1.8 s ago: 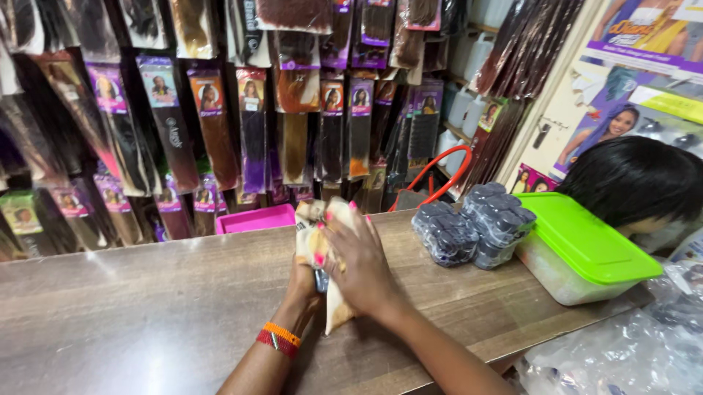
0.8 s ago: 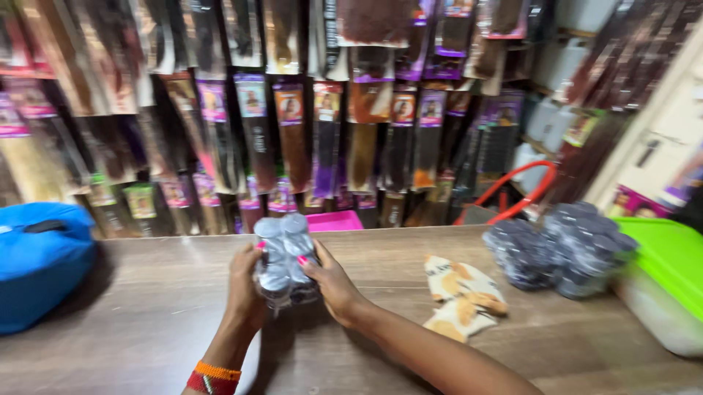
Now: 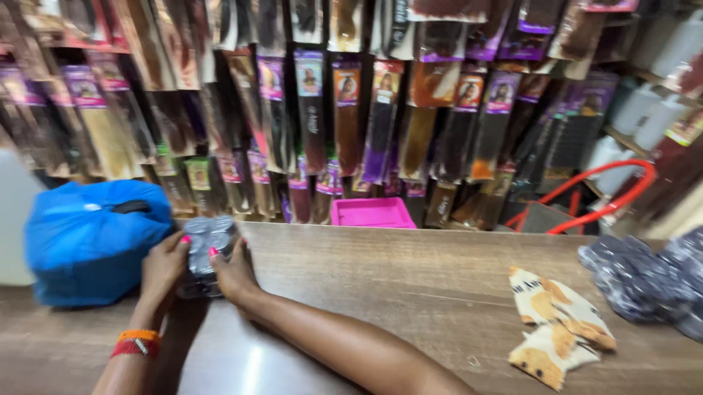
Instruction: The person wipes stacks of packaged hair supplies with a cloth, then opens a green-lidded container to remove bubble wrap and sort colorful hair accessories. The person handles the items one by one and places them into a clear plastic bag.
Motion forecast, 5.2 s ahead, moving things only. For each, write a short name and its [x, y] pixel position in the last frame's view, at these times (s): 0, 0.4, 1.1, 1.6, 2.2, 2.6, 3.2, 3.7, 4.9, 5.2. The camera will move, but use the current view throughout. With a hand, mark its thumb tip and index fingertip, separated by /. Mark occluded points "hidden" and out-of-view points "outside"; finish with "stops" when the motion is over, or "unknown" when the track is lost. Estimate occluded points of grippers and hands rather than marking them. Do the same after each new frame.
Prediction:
shrink-wrapped pack of dark jars: [632, 280] [632, 280] [612, 253] [532, 236] [527, 227] [526, 228] [527, 260] [508, 230] [515, 225] [524, 231]
cream and orange patterned cloth: [556, 326] [556, 326] [556, 326] [565, 333] [562, 252] [519, 242] [534, 236] [524, 266] [519, 304] [670, 249]
left hand: [185, 245]/[182, 236] [381, 215]/[384, 206] [577, 263]/[589, 275] [484, 226]/[508, 221] [500, 245]/[495, 224] [488, 239]/[500, 225] [493, 242]/[509, 231] [492, 242]/[497, 228] [472, 232]/[482, 224] [471, 227]/[480, 215]
right hand: [213, 257]/[244, 239] [411, 242]/[419, 197] [600, 273]/[645, 257] [573, 284]/[595, 243] [552, 256]/[540, 224] [501, 272]/[506, 231] [521, 211]/[541, 179] [526, 228]/[535, 208] [550, 309]/[547, 294] [668, 237]/[657, 218]

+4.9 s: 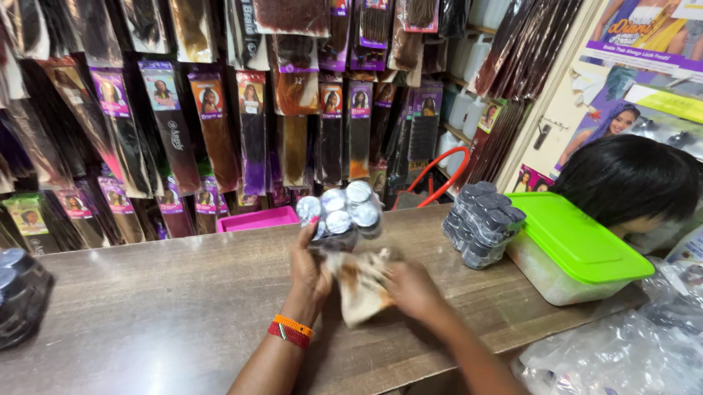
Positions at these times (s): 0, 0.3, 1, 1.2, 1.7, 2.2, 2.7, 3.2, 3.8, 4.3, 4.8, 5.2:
shrink-wrapped pack of dark jars: [339, 214] [345, 218] [350, 257] [345, 256] [281, 228] outside outside hidden hidden outside stops
shrink-wrapped pack of dark jars: [485, 212] [485, 212] [485, 212] [485, 212] [485, 212] [485, 212] [485, 212] [485, 212] [470, 206] [326, 232] [309, 221] [305, 224]
cream and orange patterned cloth: [360, 283] [434, 218] [399, 265] [418, 290] [418, 290] [418, 290] [418, 290] [418, 290] [418, 290] [414, 289] [315, 243] [300, 254]
left hand: [312, 225]/[325, 218] [308, 220]/[322, 210] [327, 221]/[349, 221] [322, 221]/[339, 221] [272, 256]/[243, 228] outside outside [354, 209]/[356, 195] [426, 223]/[428, 222] [303, 229]/[314, 218] [299, 230]/[302, 228] [301, 232]/[288, 228]
right hand: [385, 283]/[384, 272] [438, 210]/[431, 197] [404, 246]/[399, 226] [409, 271]/[397, 244] [295, 235]/[293, 214] outside outside/[46, 229] [411, 208]/[422, 179] [456, 226]/[504, 209] [393, 302]/[406, 274] [311, 262]/[312, 229] [317, 271]/[309, 242]

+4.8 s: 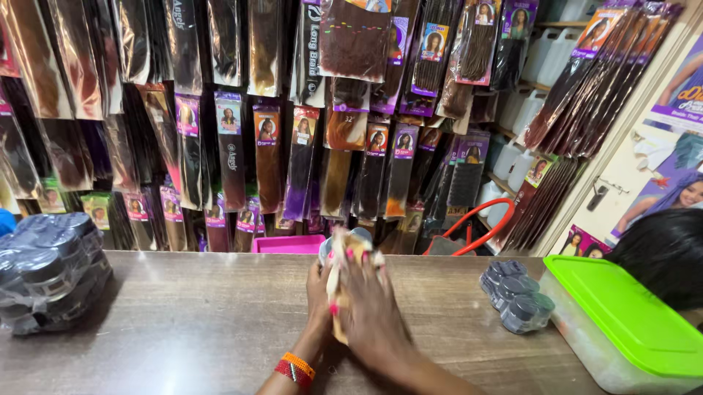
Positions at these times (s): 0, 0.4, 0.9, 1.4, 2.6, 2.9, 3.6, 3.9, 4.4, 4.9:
shrink-wrapped pack of dark jars: [343, 250] [339, 252] [342, 286] [324, 268] [375, 267] [360, 280] [366, 266] [333, 266] [185, 247] outside
cream and orange patterned cloth: [349, 274] [333, 283] [367, 242] [355, 266] [426, 250] [390, 242] [370, 299] [393, 331] stops
left hand: [333, 258]/[336, 256] [335, 260]/[323, 254] [337, 270]/[333, 264] [311, 257]/[336, 251] [353, 266]/[348, 251] [346, 260]/[352, 252] [367, 274]/[321, 236] [321, 256]/[298, 249] [218, 297]/[128, 254] [31, 227]/outside
right hand: [343, 292]/[348, 260] [348, 302]/[343, 271] [367, 274]/[370, 250] [379, 289]/[357, 264] [408, 256]/[424, 248] [395, 255]/[387, 238] [384, 305]/[371, 283] [381, 329]/[390, 275] [244, 224]/[235, 199] [60, 168]/[38, 168]

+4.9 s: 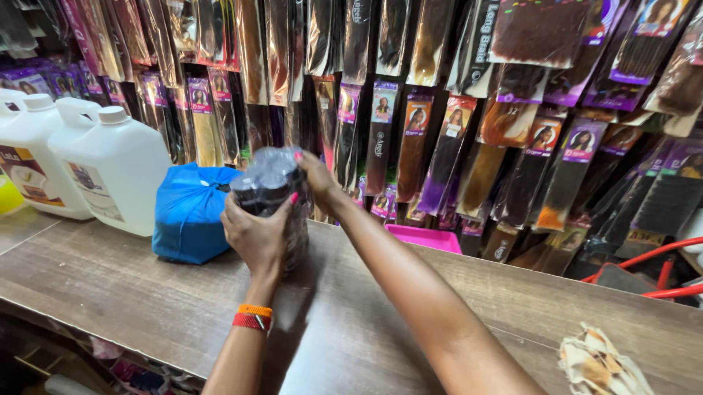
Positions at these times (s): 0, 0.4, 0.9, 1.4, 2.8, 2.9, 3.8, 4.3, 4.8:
shrink-wrapped pack of dark jars: [269, 181] [273, 186] hidden hidden [278, 199] stops
shrink-wrapped pack of dark jars: outside outside outside outside [530, 269] [542, 271] [575, 325] [525, 296] [458, 272]
cream and orange patterned cloth: [601, 364] [601, 364] [601, 364] [601, 364] [572, 299] [545, 319] [593, 287] outside outside
left hand: [292, 199]/[229, 190] [315, 209]/[251, 200] [633, 253]/[610, 214] [678, 334]/[684, 337] [512, 280]/[538, 281] [518, 282]/[546, 283] [533, 292]/[561, 295] [508, 275]/[507, 265] [438, 302]/[390, 224]
right hand: [298, 154]/[283, 153] [307, 172]/[311, 164] [655, 259]/[663, 238] outside [553, 289]/[539, 248] [547, 302]/[525, 260] [592, 286]/[577, 272] [587, 354]/[634, 308] [514, 310]/[482, 226]

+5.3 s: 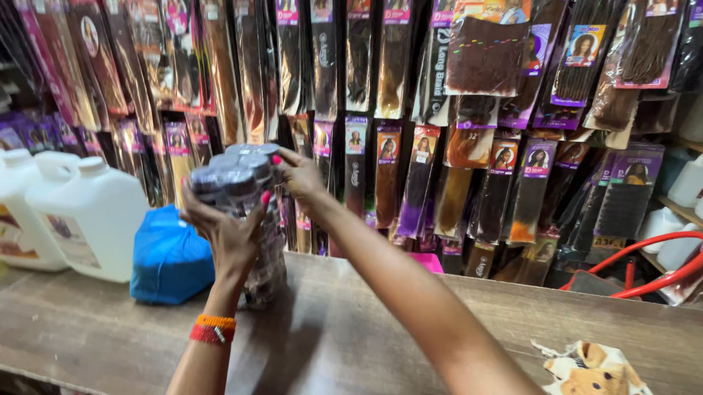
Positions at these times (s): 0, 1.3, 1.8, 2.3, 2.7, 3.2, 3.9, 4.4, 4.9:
shrink-wrapped pack of dark jars: [234, 181] hidden hidden hidden [297, 192] stops
cream and orange patterned cloth: [591, 371] [591, 371] [591, 371] [591, 371] [591, 371] outside [511, 271] [486, 297] [471, 263]
plastic container with green lid: outside outside outside outside [593, 315] [535, 307] [531, 316] [538, 309] [546, 309]
left hand: [271, 202]/[182, 186] outside outside outside [492, 282]/[483, 276] [455, 282]/[446, 261] [453, 282]/[447, 262] [453, 272]/[458, 272] [460, 276]/[456, 267]
right hand: [274, 162]/[267, 149] outside outside outside [620, 285]/[607, 275] outside/[565, 388] [509, 293]/[510, 269] [487, 313]/[481, 287] [477, 278]/[470, 270]

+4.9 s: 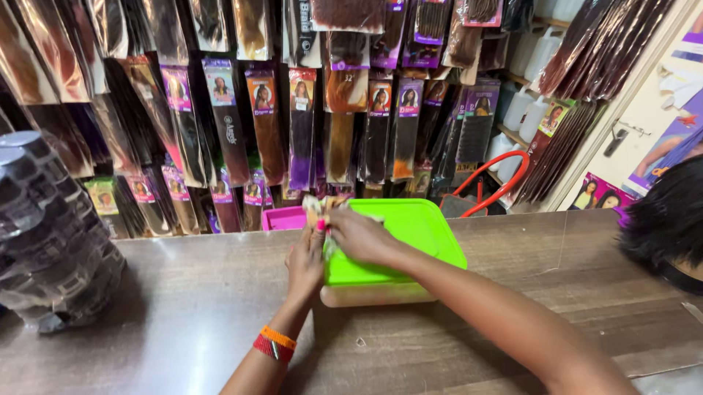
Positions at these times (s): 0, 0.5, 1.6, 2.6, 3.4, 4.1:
cream and orange patterned cloth: [326, 217] [372, 210] [368, 210] [332, 279] [309, 220] [443, 233]
plastic container with green lid: [390, 252] [376, 254] [376, 252] [384, 249] [375, 254] [377, 255]
left hand: [319, 233]/[317, 223] [313, 232]/[304, 218] [319, 238]/[305, 212] [317, 237]/[310, 218] [313, 242]/[302, 219] [312, 240]/[314, 221]
right hand: [332, 233]/[326, 225] [382, 228]/[364, 212] [380, 218]/[375, 208] [343, 285]/[332, 274] [313, 216]/[317, 208] [453, 235]/[448, 231]

